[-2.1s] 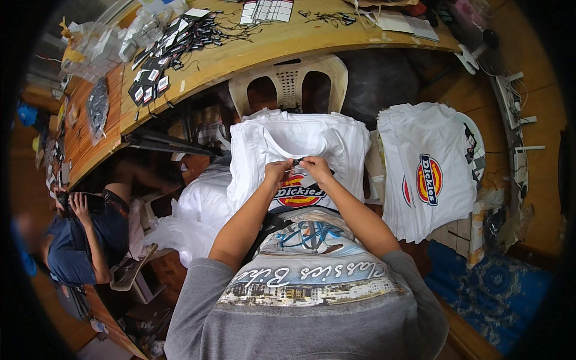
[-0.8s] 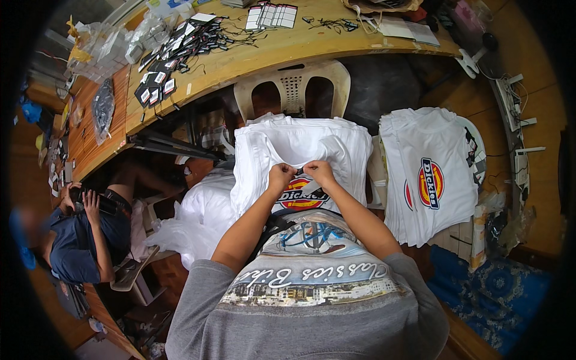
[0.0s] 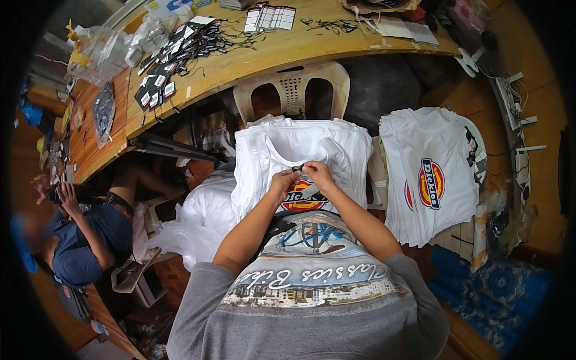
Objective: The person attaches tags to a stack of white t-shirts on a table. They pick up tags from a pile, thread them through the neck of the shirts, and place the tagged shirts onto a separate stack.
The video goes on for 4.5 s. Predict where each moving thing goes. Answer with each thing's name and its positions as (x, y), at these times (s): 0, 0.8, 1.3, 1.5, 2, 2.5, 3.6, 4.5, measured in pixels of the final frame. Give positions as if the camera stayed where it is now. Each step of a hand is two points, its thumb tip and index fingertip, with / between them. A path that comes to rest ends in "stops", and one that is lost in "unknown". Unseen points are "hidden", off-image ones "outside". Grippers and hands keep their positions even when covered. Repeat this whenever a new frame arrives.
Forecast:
black hang tag with string: (311, 190) (311, 190) (312, 189) (312, 190) (312, 191) (316, 189) (328, 183) (316, 193)
left hand: (298, 172)/(296, 172) (297, 170)/(298, 172) (297, 171)/(298, 175) (296, 172)/(297, 176) (297, 176)/(296, 181) (294, 168)/(287, 172) (290, 165)/(285, 162) (283, 203)/(282, 201)
right hand: (303, 168)/(303, 167) (304, 167)/(305, 166) (308, 170)/(306, 167) (307, 169)/(306, 166) (303, 174)/(303, 171) (323, 188)/(329, 182) (296, 166)/(299, 164) (309, 178)/(306, 176)

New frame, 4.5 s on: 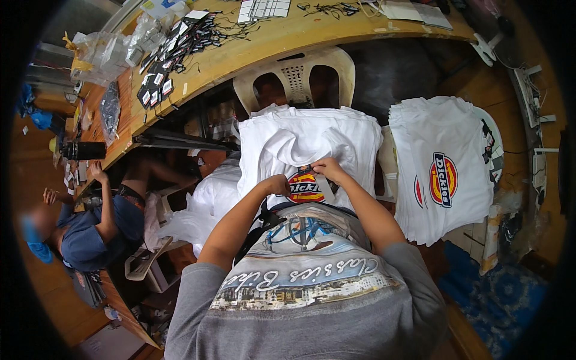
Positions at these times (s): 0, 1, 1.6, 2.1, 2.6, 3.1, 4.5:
white Dickies t-shirt: (306, 173) (308, 177) (308, 177) (309, 177) (308, 178) (312, 175) (527, 145)
black hang tag with string: (322, 184) (326, 177) (326, 176) (325, 176) (318, 180) (326, 181) (452, 184)
left hand: (287, 195)/(286, 193) (313, 162)/(314, 163) (315, 166)/(313, 163) (318, 168)/(311, 153) (308, 177)/(311, 161) (260, 199)/(258, 187) (492, 8)/(494, 0)
right hand: (315, 170)/(311, 167) (324, 174)/(327, 169) (324, 172)/(327, 168) (324, 174)/(326, 168) (314, 180)/(318, 174) (359, 198)/(365, 192) unknown

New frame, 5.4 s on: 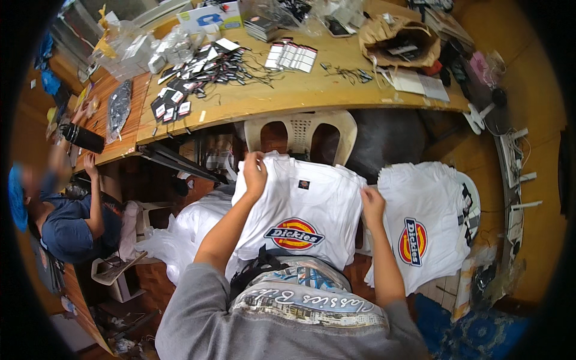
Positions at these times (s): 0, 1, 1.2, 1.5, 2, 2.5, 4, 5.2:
black hang tag with string: hidden (181, 111) (196, 103) (214, 90) (317, 219) (313, 225) (311, 228) (305, 230)
left hand: (260, 161)/(262, 157) (192, 118)/(186, 106) (215, 117)/(216, 98) (236, 104)/(238, 99) (317, 204)/(316, 199) (314, 212)/(314, 208) (296, 200)/(298, 206) (293, 207)/(295, 210)
right hand: (363, 193)/(364, 192) (236, 123)/(237, 122) (233, 119)/(231, 116) (269, 89)/(274, 84) (320, 201)/(323, 192) (317, 214)/(318, 207) (311, 202)/(312, 201) (302, 209)/(300, 210)

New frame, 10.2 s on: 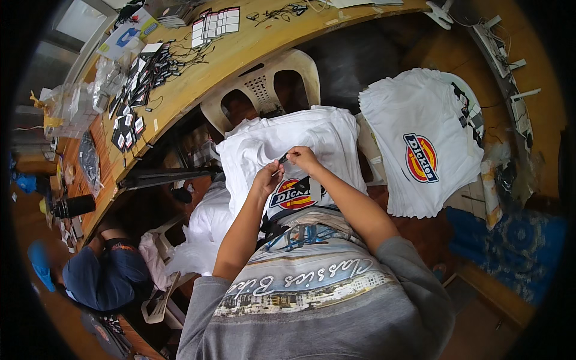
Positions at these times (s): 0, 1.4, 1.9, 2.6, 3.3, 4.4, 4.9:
white Dickies t-shirt: (292, 178) (294, 179) (294, 180) (294, 180) (295, 182) (300, 177) (415, 143)
black hang tag with string: (306, 185) (300, 170) (302, 169) (303, 172) (299, 176) (303, 168) hidden
left hand: (275, 160)/(278, 163) (288, 169)/(289, 168) (293, 163)/(293, 162) (297, 168)/(296, 168) (294, 173)/(295, 174) (214, 192)/(214, 192) outside
right hand: (288, 156)/(288, 157) (309, 164)/(304, 166) (307, 169)/(306, 168) (304, 173)/(304, 171) (301, 178)/(300, 174) (374, 195)/(372, 189) (526, 176)/(528, 170)

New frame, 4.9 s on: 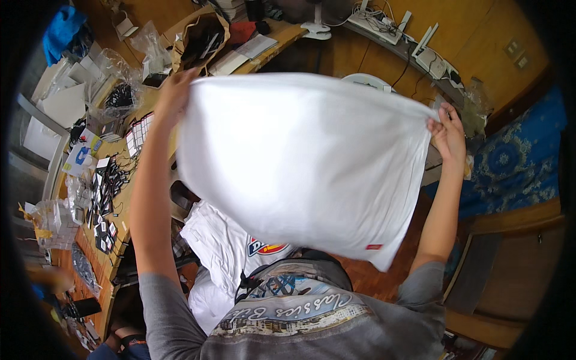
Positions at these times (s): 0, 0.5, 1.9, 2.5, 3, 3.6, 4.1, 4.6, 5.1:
white Dickies t-shirt: (301, 162) (378, 107) (345, 146) stops
white Dickies t-shirt: (236, 241) (236, 241) (236, 241) (236, 241) (245, 223) (238, 225) (240, 230) stops
black hang tag with string: hidden hidden (111, 210) (259, 230) (266, 232) (261, 221) (260, 223) stops
left hand: (189, 71)/(189, 78) (297, 69)/(302, 68) (130, 198)/(129, 197) (251, 216)/(256, 218) (246, 195)/(248, 199) (243, 206)/(250, 212) (244, 215)/(248, 217) (242, 217)/(241, 217) (245, 217)/(248, 220)
right hand: (444, 112)/(445, 104) (471, 153)/(469, 149) (251, 200)/(248, 199) (259, 215)/(255, 214) (279, 218)/(276, 217) (259, 201)/(260, 201) (256, 206)/(253, 205) (274, 207)/(274, 205) (258, 208)/(259, 209)

